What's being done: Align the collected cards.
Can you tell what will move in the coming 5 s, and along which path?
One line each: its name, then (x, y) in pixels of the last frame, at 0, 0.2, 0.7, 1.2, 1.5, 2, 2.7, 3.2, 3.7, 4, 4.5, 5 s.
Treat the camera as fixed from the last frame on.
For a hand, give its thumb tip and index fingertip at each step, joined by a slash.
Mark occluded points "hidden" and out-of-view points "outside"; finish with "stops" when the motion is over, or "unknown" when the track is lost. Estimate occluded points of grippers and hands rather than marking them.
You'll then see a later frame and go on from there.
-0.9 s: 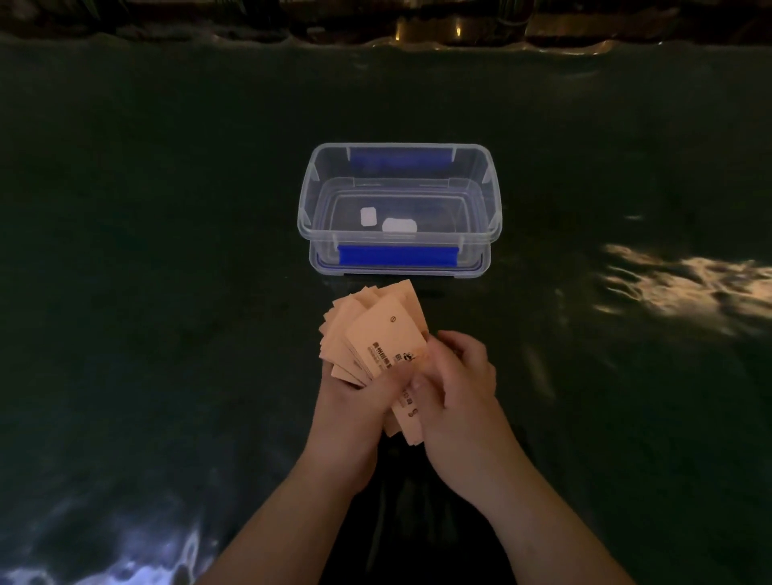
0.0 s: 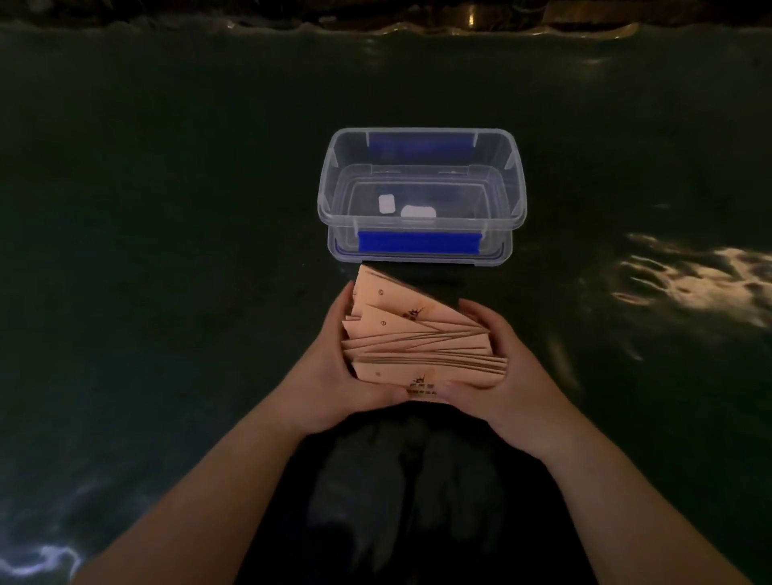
stack of pink cards: (420, 343) (418, 350) (419, 364) (425, 385) (424, 372) (427, 386) (427, 379) (433, 358) (437, 368) (434, 370) (425, 355) (400, 279)
left hand: (405, 402)/(363, 285) (404, 403)/(370, 298) (397, 431)/(354, 290) (401, 436)/(382, 320) (406, 426)/(377, 306) (397, 445)/(378, 314) (409, 432)/(389, 323) (392, 417)/(396, 304) (415, 423)/(414, 324) (419, 424)/(398, 321) (407, 393)/(397, 298) (405, 243)/(376, 210)
right hand: (429, 392)/(452, 296) (427, 401)/(449, 304) (433, 426)/(456, 301) (445, 449)/(459, 319) (434, 434)/(460, 326) (447, 445)/(477, 317) (432, 424)/(463, 321) (441, 430)/(458, 333) (449, 422)/(466, 329) (450, 417)/(468, 324) (419, 452)/(447, 359) (404, 302)/(415, 248)

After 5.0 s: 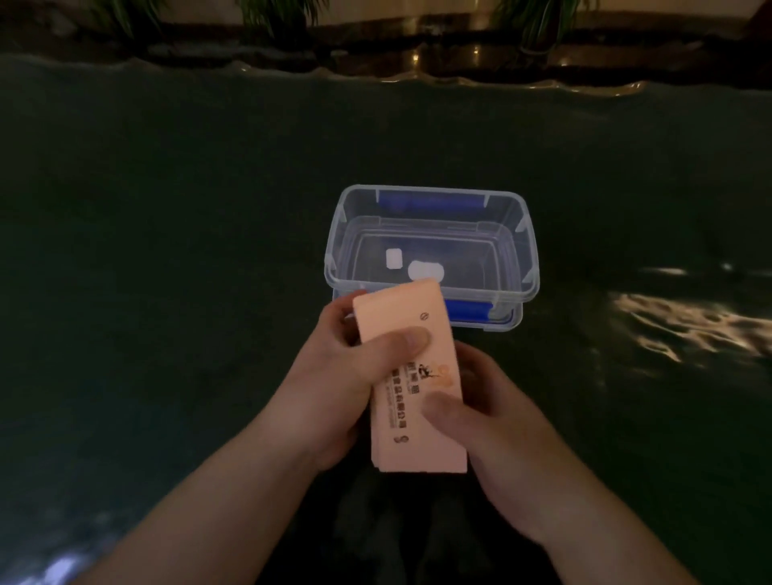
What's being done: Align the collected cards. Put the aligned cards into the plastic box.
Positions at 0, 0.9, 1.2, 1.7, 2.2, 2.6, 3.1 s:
stack of pink cards: (411, 376) (373, 235) (371, 236) (370, 237) (359, 230) (440, 243) (411, 250)
left hand: (420, 349)/(387, 290) (348, 248)/(346, 239) (336, 240)/(338, 231) (337, 241)/(336, 231) (336, 241)/(335, 231) (338, 240)/(339, 233) (338, 240)/(341, 236)
right hand: (418, 417)/(426, 333) (360, 230)/(368, 233) (355, 232)/(373, 238) (374, 224)/(382, 230) (357, 231)/(365, 218) (437, 245)/(443, 238) (403, 248)/(403, 258)

